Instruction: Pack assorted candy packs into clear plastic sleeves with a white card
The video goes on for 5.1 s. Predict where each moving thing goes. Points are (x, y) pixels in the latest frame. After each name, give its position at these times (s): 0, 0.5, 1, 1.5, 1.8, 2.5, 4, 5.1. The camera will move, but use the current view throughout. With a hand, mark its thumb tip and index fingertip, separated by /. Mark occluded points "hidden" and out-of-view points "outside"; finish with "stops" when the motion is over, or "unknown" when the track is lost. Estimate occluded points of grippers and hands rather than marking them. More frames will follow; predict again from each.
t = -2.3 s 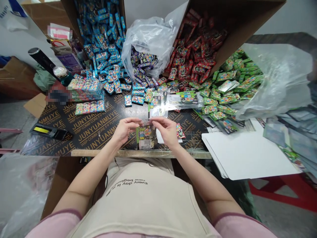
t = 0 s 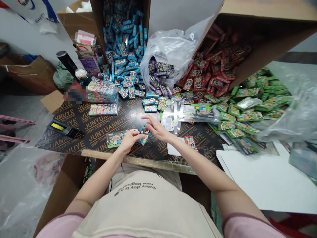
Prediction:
clear printed plastic sleeve: (120, 139) (124, 138) (130, 140) (134, 137) (134, 140) (135, 140) (138, 141) (135, 133)
blue candy pack: (144, 136) (154, 132) (151, 142) hidden hidden hidden hidden hidden
red candy pack: hidden hidden hidden hidden hidden (178, 90) (178, 90) (167, 108)
left hand: (145, 134)/(144, 137) (137, 147)/(138, 127) (139, 149)/(142, 126) (142, 144)/(140, 122) (143, 146)/(144, 128) (151, 110)/(149, 111) (143, 149)/(143, 127) (143, 141)/(137, 120)
right hand: (146, 125)/(141, 117) (153, 139)/(154, 124) (150, 150)/(146, 130) (154, 122)/(157, 111) (164, 95)/(170, 86) (156, 114)/(153, 112) (161, 129)/(162, 118) (164, 118)/(169, 100)

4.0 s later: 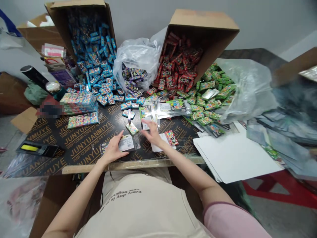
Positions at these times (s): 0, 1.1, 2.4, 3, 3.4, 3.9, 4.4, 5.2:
clear printed plastic sleeve: (120, 145) (116, 137) (110, 150) (112, 149) (116, 147) (133, 144) (133, 144) (136, 145)
green candy pack: (132, 128) (132, 128) (125, 131) (137, 138) (133, 144) hidden hidden hidden
red candy pack: (152, 91) (140, 108) hidden hidden hidden hidden hidden hidden
left hand: (127, 151)/(123, 130) (126, 144)/(117, 124) (120, 134)/(125, 135) (123, 157)/(122, 134) (124, 155)/(122, 131) (123, 128)/(128, 130) (128, 127)/(128, 128) (135, 132)/(135, 133)
right hand: (140, 129)/(140, 119) (141, 118)/(142, 101) (126, 143)/(124, 118) (139, 144)/(134, 132) (135, 153)/(131, 133) (134, 124)/(139, 117) (137, 127)/(138, 124) (148, 127)/(142, 128)

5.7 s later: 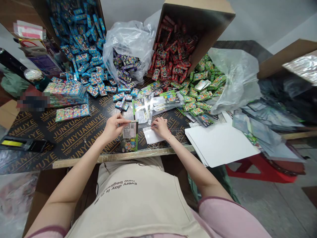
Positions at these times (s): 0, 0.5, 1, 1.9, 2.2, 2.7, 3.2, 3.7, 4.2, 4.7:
clear printed plastic sleeve: (129, 136) (128, 137) (124, 138) (110, 134) (104, 133) (121, 137) (116, 138) (110, 139) stops
left hand: (128, 122)/(132, 122) (127, 122)/(130, 122) (125, 124)/(125, 125) (119, 146)/(126, 133) (123, 136)/(122, 132) (120, 125)/(119, 122) (122, 125)/(122, 121) (121, 125)/(122, 122) (116, 127)/(119, 125) (122, 127)/(117, 121)
right hand: (151, 126)/(152, 127) (154, 121)/(156, 122) (126, 121)/(129, 121) (148, 131)/(148, 129) (149, 131)/(149, 128) (151, 128)/(150, 129) (136, 118)/(139, 114) (128, 120)/(129, 114) (115, 122)/(121, 121) (119, 120)/(122, 115)

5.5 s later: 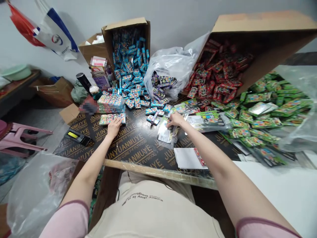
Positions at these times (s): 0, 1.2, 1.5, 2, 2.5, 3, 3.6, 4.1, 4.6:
clear printed plastic sleeve: (166, 130) (159, 150) (159, 150) (157, 139) (155, 147) (155, 150) (158, 145) (160, 138) (165, 147)
left hand: (121, 124)/(124, 120) (155, 148)/(165, 149) (161, 147)/(166, 149) (159, 138)/(163, 134) (158, 148)/(165, 141) (161, 151)/(163, 145) (158, 142)/(157, 145) (158, 150)/(155, 145) (163, 146)/(163, 140)
right hand: (167, 126)/(171, 119) (161, 135)/(162, 134) (160, 133)/(162, 133) (159, 126)/(164, 122) (162, 138)/(165, 136) (160, 148)/(161, 141) (160, 138)/(158, 134) (160, 150)/(160, 143) (181, 131)/(168, 132)

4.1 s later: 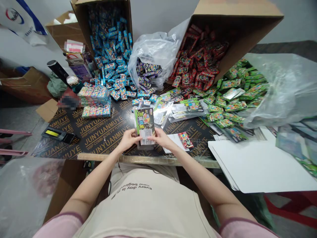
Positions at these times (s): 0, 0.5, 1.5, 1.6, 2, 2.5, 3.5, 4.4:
clear printed plastic sleeve: (145, 127) (150, 134) (148, 141) (148, 141) (145, 140) (120, 135) (120, 137) (122, 138)
blue candy pack: (138, 110) (138, 110) (138, 110) (138, 110) (138, 110) (135, 110) (144, 131) hidden
left hand: (144, 138)/(141, 134) (148, 134)/(148, 128) (146, 132)/(146, 132) (146, 135)/(146, 135) (140, 130)/(140, 129) (109, 135)/(105, 131) (131, 145)/(132, 127) (131, 145)/(128, 124)
right hand: (145, 138)/(146, 131) (164, 117)/(152, 119) (151, 130)/(150, 130) (152, 131)/(151, 131) (149, 129)/(146, 127) (138, 115)/(139, 106) (142, 138)/(142, 124) (136, 128)/(135, 118)

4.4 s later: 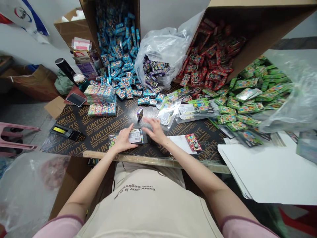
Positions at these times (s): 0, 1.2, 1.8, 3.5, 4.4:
purple candy pack: (140, 116) (147, 142) (147, 133) (139, 147) hidden
left hand: (136, 145)/(134, 123) (142, 140)/(140, 129) (144, 139)/(140, 130) unknown
right hand: (142, 129)/(141, 118) (152, 150)/(146, 132) (148, 140)/(149, 124) (147, 151)/(143, 147) (195, 92)/(200, 84)

